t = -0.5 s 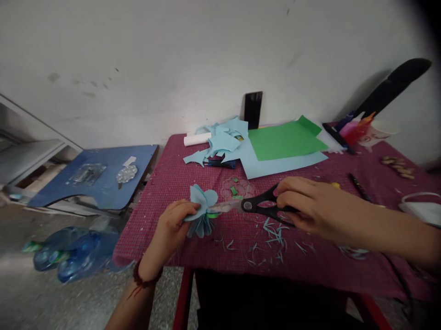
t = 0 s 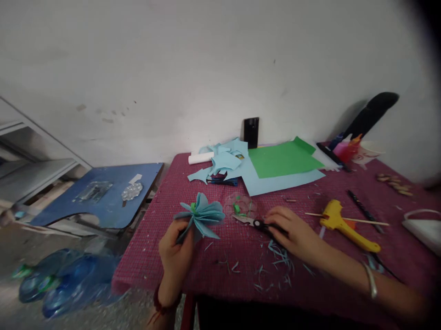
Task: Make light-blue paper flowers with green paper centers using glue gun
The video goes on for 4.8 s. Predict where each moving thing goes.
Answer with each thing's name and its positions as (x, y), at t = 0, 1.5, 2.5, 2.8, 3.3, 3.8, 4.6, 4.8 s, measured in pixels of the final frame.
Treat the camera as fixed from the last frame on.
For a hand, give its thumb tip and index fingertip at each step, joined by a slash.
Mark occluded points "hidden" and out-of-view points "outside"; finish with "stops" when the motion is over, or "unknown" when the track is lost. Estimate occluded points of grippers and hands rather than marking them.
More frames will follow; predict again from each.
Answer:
light-blue paper flower with green center: (198, 216) (231, 223) (233, 217) (236, 216) (235, 221) (232, 225) (234, 251) (236, 251)
black-handled scissors: (262, 226) (283, 225) stops
left hand: (192, 226)/(193, 227) (230, 231)/(234, 229) (247, 248)/(251, 240) (225, 235)/(231, 233) (226, 233)/(229, 234) (227, 233)/(226, 239) (229, 239)/(237, 242) (224, 232)/(230, 238)
right hand: (272, 229)/(265, 229) (242, 224)/(239, 227) (243, 212)/(245, 217) (245, 221)/(243, 225) (244, 227)/(242, 231) (240, 232)/(239, 238) (247, 242)/(245, 245) (249, 242)/(247, 244)

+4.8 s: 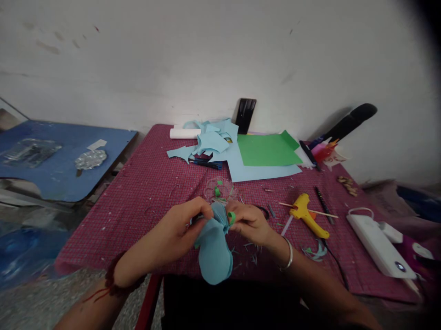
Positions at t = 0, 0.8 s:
light-blue paper flower with green center: (216, 238) (216, 219)
left hand: (206, 218)/(212, 225) (212, 225)/(204, 232)
right hand: (232, 230)/(228, 231) (224, 224)/(221, 229)

